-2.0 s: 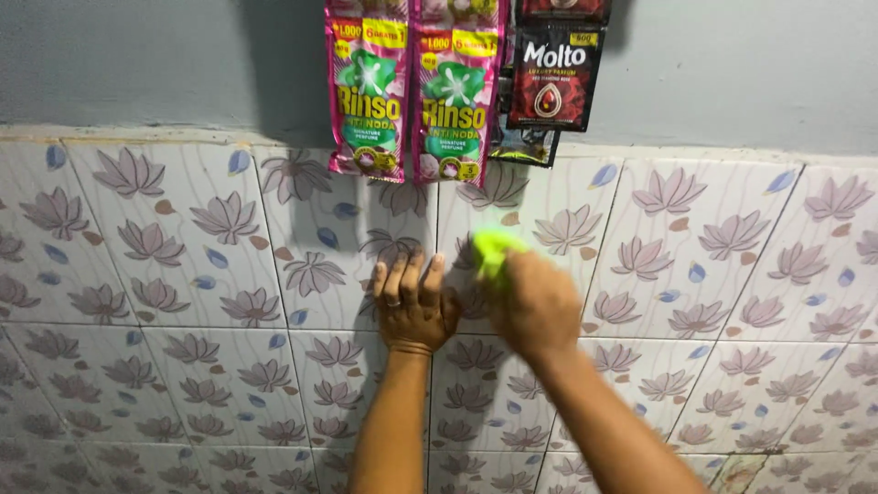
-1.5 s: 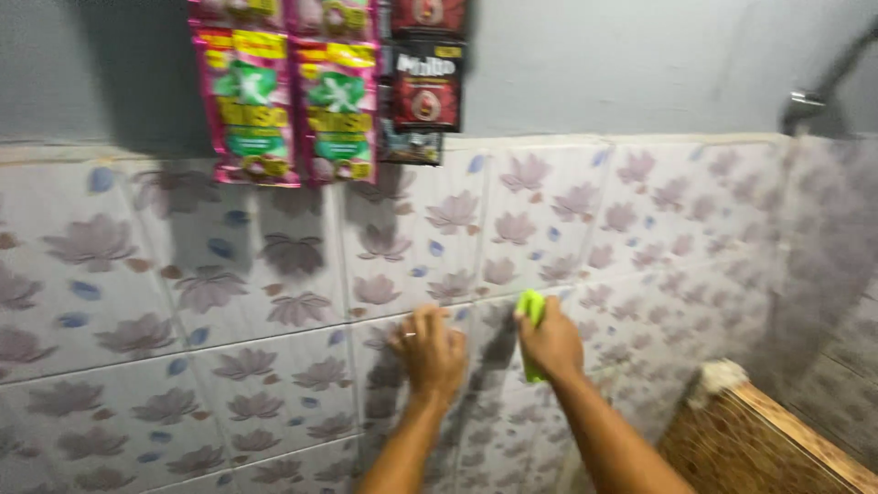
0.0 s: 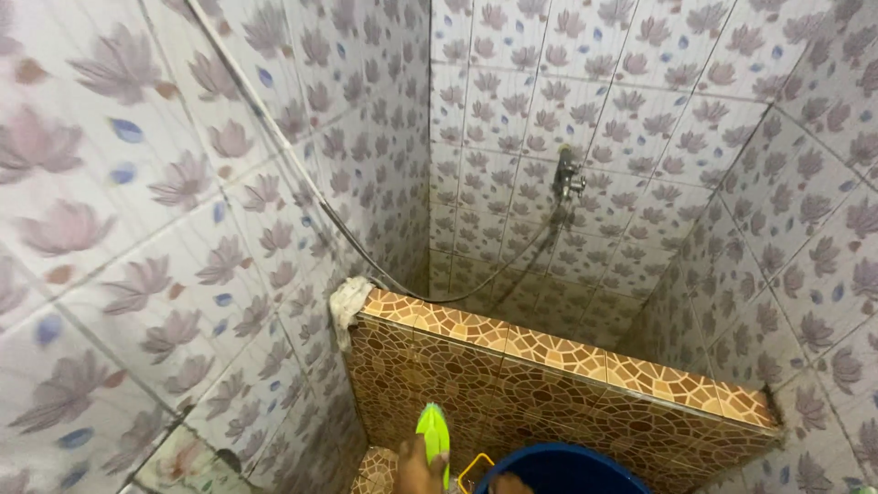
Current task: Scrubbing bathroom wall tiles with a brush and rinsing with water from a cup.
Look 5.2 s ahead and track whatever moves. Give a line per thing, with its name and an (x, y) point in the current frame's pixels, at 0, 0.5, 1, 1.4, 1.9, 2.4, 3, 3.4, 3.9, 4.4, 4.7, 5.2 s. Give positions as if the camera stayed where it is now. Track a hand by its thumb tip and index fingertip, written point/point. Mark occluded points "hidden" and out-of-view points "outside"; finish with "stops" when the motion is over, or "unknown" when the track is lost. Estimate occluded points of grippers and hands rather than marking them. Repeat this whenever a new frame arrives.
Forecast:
lime green scrub brush: (434, 439) (462, 462) (459, 486) (468, 470) (482, 462) (476, 437) (485, 412) (439, 343) (253, 366) outside outside hidden
clear plastic cup: hidden hidden hidden hidden outside outside (535, 466) (485, 368) (311, 372) (99, 482) outside hidden
left hand: (443, 454)/(421, 432) (459, 483)/(448, 459) outside/(453, 482) outside/(464, 477) (476, 481)/(478, 467) (472, 461)/(475, 447) (490, 430)/(479, 411) (456, 357)/(425, 333) (263, 351)/(247, 349) outside outside unknown

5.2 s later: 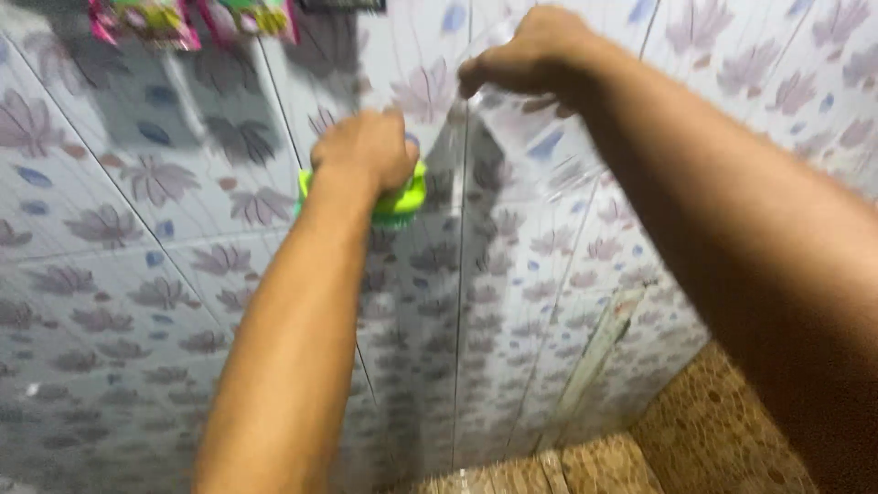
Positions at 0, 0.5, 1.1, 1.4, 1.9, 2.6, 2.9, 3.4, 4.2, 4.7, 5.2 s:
lime green scrub brush: (370, 195) (325, 190) (258, 184) (271, 191) (272, 189) (41, 213) (65, 192) outside outside outside outside
clear plastic cup: (535, 130) (529, 105) (450, 111) (509, 160) (475, 143) (395, 173) (212, 151) (334, 207) (118, 154) (249, 184) (52, 160)
left hand: (404, 144)/(393, 126) (369, 145)/(353, 138) (316, 140)/(293, 140) (321, 139)/(302, 145) (307, 144)/(296, 146) (96, 162)/(81, 165) (112, 158)/(96, 151) (41, 162)/(22, 168) (5, 160)/(4, 169) outside outside
right hand: (469, 86)/(510, 74) (461, 63)/(520, 63) (386, 76)/(447, 70) (454, 107)/(508, 125) (411, 121)/(479, 103) (322, 134)/(392, 135) (136, 126)/(218, 115) (263, 164)/(334, 175) (9, 114)/(119, 114) (182, 175)/(238, 139) outside/(54, 118)

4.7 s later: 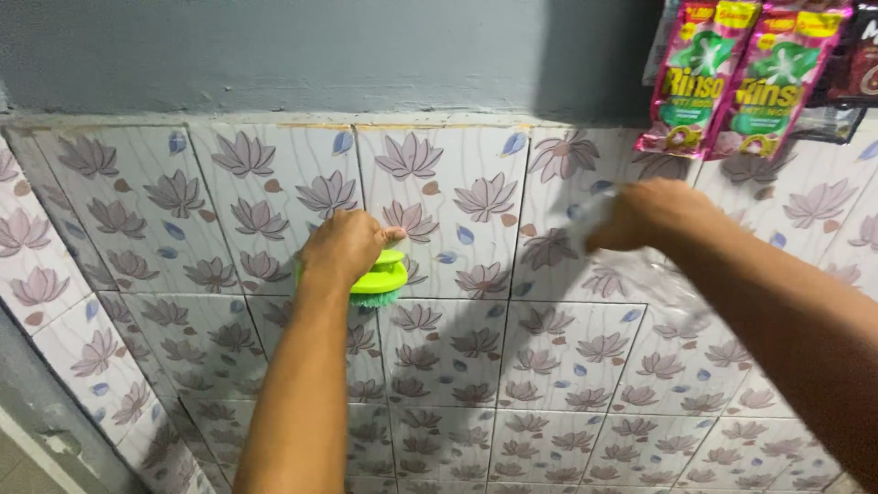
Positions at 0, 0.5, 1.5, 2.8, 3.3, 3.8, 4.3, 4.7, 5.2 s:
lime green scrub brush: (364, 277) (355, 284) (455, 285) outside outside outside outside outside (859, 189)
clear plastic cup: (645, 268) (508, 234) (582, 235) outside outside hidden hidden hidden hidden
left hand: (405, 234)/(378, 245) (387, 239)/(371, 245) (496, 246)/(471, 248) outside outside outside outside outside (753, 224)/(750, 188)
right hand: (586, 254)/(616, 225) (456, 202)/(503, 199) (572, 225)/(584, 204) outside outside outside outside outside (847, 212)/outside

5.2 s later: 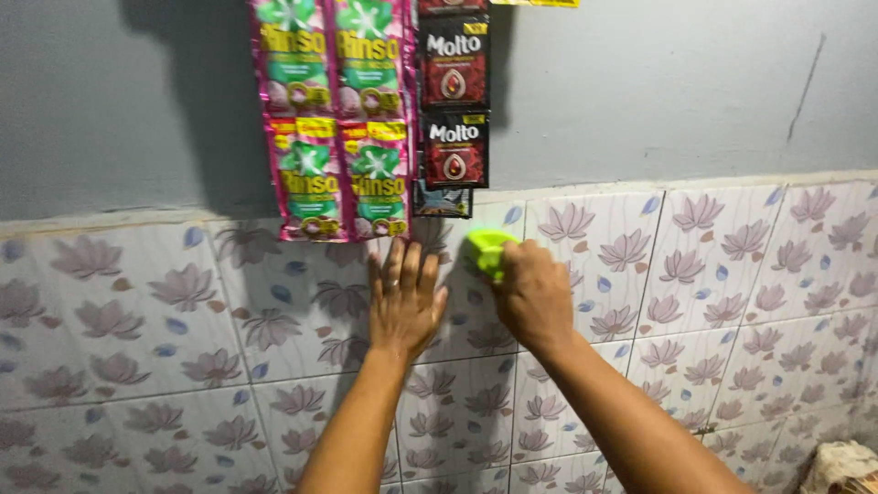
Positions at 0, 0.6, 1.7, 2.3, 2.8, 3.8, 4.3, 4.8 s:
lime green scrub brush: (494, 254) (572, 256) (522, 344) (562, 193) (530, 347) (592, 288) (582, 416) (625, 213)
right hand: (495, 272)/(505, 250) (553, 288)/(593, 262) (521, 366)/(526, 348) (563, 218)/(572, 192) (530, 371)/(524, 355) (587, 311)/(586, 293) (593, 438)/(570, 422) (630, 238)/(630, 208)

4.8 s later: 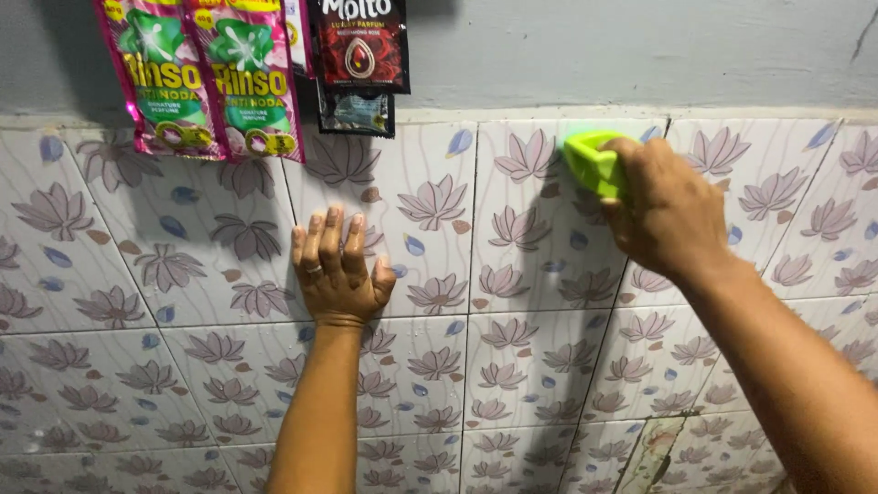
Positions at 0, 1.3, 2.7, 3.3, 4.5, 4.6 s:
lime green scrub brush: (601, 163) (526, 129) (448, 133) (419, 265) (374, 168) (365, 167)
left hand: (378, 255)/(359, 219) (378, 254)/(358, 217) (370, 259)/(354, 219) (366, 258)/(351, 221) (274, 300)/(281, 271) (273, 300)/(279, 272)
right hand: (604, 195)/(607, 157) (520, 144)/(554, 136) (446, 175)/(471, 142) (421, 287)/(429, 278) (376, 204)/(400, 183) (366, 206)/(386, 181)

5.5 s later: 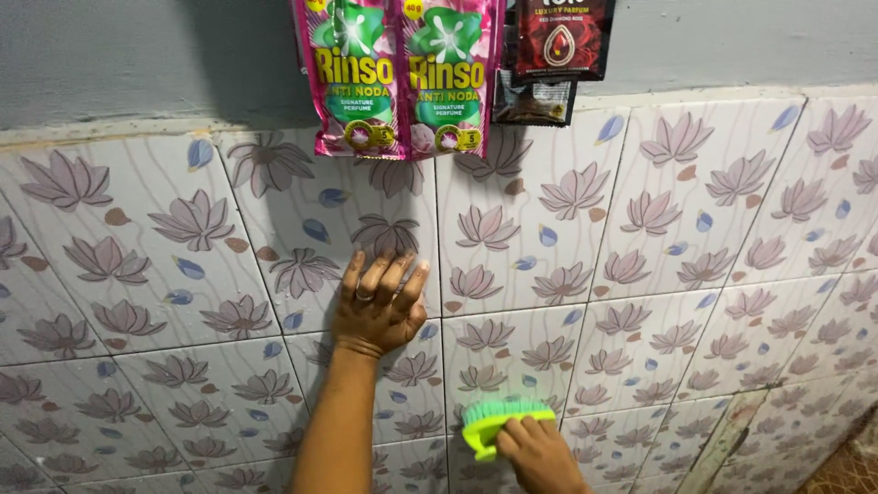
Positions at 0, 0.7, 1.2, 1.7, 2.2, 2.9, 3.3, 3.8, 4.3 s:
lime green scrub brush: (505, 423) (465, 189) (480, 368) (478, 362) (491, 227) (512, 437) (564, 268) (559, 235) (525, 386)
right hand: (510, 451)/(504, 438) (467, 230)/(488, 207) (485, 395)/(485, 385) (483, 380)/(488, 377) (492, 261)/(515, 234) (520, 454)/(519, 445) (589, 286)/(595, 285) (555, 267)/(584, 247) (537, 406)/(532, 401)

